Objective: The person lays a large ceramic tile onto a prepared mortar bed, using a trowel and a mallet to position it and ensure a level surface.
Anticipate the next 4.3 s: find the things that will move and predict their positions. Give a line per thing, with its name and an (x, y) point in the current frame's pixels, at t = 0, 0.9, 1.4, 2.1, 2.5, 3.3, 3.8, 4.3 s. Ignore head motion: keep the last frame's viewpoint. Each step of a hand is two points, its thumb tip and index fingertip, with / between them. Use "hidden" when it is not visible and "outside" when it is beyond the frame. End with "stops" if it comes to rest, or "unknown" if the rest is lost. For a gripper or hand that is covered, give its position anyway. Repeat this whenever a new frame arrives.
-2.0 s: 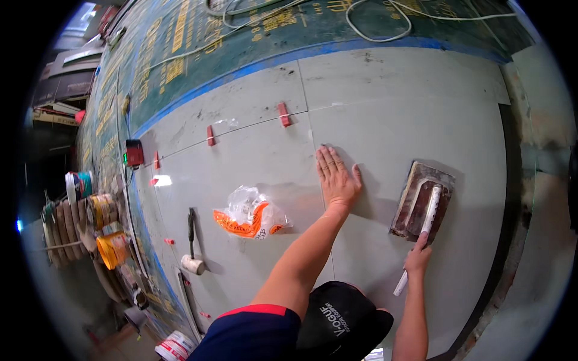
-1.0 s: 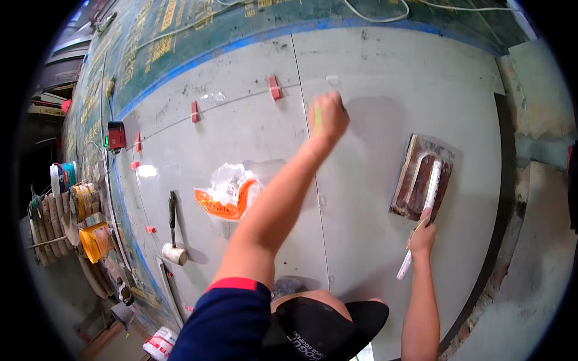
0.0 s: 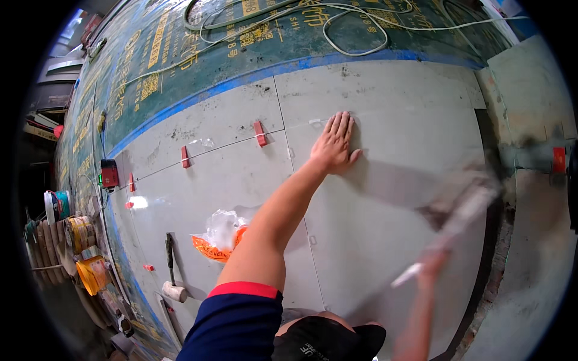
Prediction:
reddish-brown tile beating paddle with white handle: (459, 203) (524, 151) (500, 144) (419, 205) (383, 243) (444, 292) (443, 301) (478, 263)
left hand: (359, 147)/(349, 116) (372, 129)/(365, 97) (370, 128)/(363, 96) (372, 132)/(367, 107) (326, 208)/(317, 178) (307, 229)/(303, 199) (312, 229)/(308, 199) (309, 228)/(301, 197)
right hand: (454, 225)/(439, 234) (534, 188)/(518, 202) (511, 184)/(495, 198) (418, 229)/(412, 240) (392, 269)/(382, 283) (416, 343)/(399, 337) (400, 341)/(390, 337) (442, 315)/(420, 316)

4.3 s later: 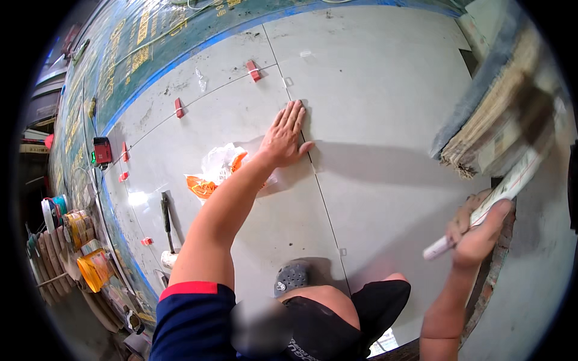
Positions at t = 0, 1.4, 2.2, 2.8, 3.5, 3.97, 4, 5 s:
reddish-brown tile beating paddle with white handle: (501, 117) (359, 93) (501, 192) (479, 120) (477, 86) (545, 260) (545, 285) (493, 274)
left hand: (312, 141)/(301, 107) (319, 128)/(305, 98) (419, 56)/(404, 31) (416, 54)/(403, 30) (412, 50)/(402, 27) (426, 78)/(421, 57) (429, 84)/(425, 63) (459, 236)/(474, 221)
right hand: (486, 198)/(460, 207) (375, 114)/(374, 131) (489, 192)/(478, 199) (480, 131)/(470, 146) (482, 93)/(465, 110) (535, 293)/(523, 293) (535, 311)/(525, 308) (491, 284)/(479, 285)

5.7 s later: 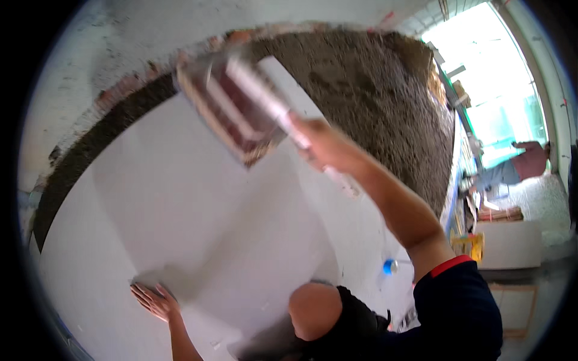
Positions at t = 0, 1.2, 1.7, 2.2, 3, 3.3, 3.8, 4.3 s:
reddish-brown tile beating paddle with white handle: (242, 108) (328, 182) (344, 185) (357, 154) (374, 13) (322, 87) (317, 96) (315, 105)
left hand: (154, 284)/(134, 284) (249, 220)/(214, 222) (245, 275)/(219, 283) (228, 279)/(200, 287) (242, 256)/(213, 268) (249, 258)/(221, 267) unknown
right hand: (295, 115)/(300, 142) (357, 198)/(363, 211) (366, 202)/(370, 212) (378, 182)/(373, 198) (387, 48)/(369, 62) (340, 66)/(324, 82) (325, 84)/(320, 114) (328, 99)/(323, 115)

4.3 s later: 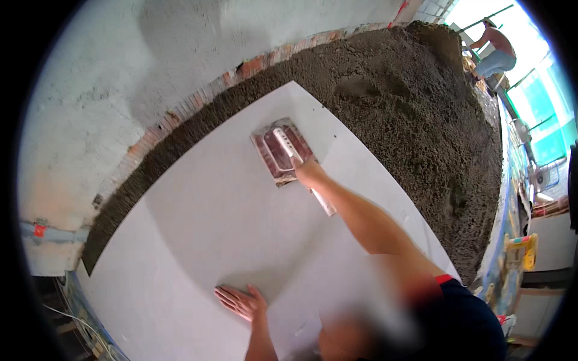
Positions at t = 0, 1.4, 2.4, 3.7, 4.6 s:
reddish-brown tile beating paddle with white handle: (284, 153) (414, 129) (89, 214) (183, 315) (135, 340)
left hand: (247, 285)/(220, 287) (249, 258)/(220, 249) (169, 334)/(147, 329) (178, 350)/(164, 347) outside
right hand: (293, 146)/(297, 159) (417, 210)/(405, 226) (106, 237)/(131, 248) (191, 325)/(206, 319) outside

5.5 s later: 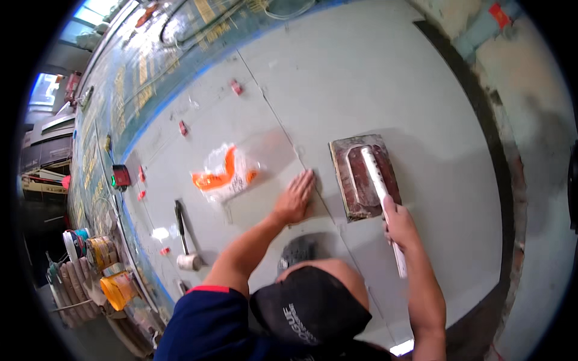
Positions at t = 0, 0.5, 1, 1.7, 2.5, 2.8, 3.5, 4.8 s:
reddish-brown tile beating paddle with white handle: (366, 178) (370, 155) (430, 145) (506, 144) (529, 246) (417, 143) (360, 40) (346, 63)
left hand: (316, 203)/(318, 179) (324, 202)/(325, 176) (340, 190)/(334, 164) (353, 85)/(345, 68) (340, 91)/(333, 75) (317, 97)/(311, 80) (288, 94)/(282, 79) (280, 95)/(278, 83)
right hand: (395, 201)/(391, 221) (388, 170)/(388, 192) (439, 164)/(430, 182) (513, 176)/(497, 188) (498, 252)/(483, 250) (427, 170)/(417, 185) (366, 72)/(356, 95) (334, 86)/(339, 98)

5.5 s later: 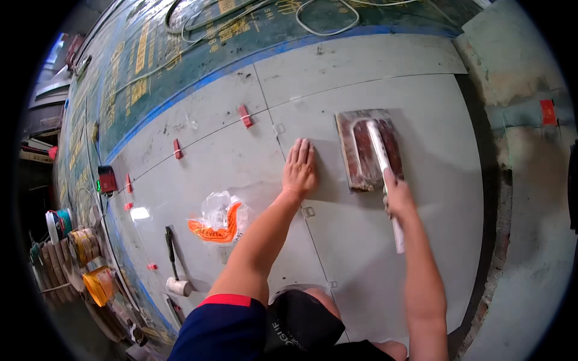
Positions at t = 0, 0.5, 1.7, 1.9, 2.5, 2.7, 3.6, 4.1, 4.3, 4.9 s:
reddish-brown tile beating paddle with white handle: (369, 152) (435, 173) hidden hidden hidden hidden outside (438, 325) (469, 352) (483, 354)
left hand: (314, 159)/(313, 139) (319, 157)/(319, 139) (492, 338)/(500, 326) (490, 333)/(498, 321) unknown
right hand: (395, 168)/(392, 188) (439, 203)/(428, 210) unknown

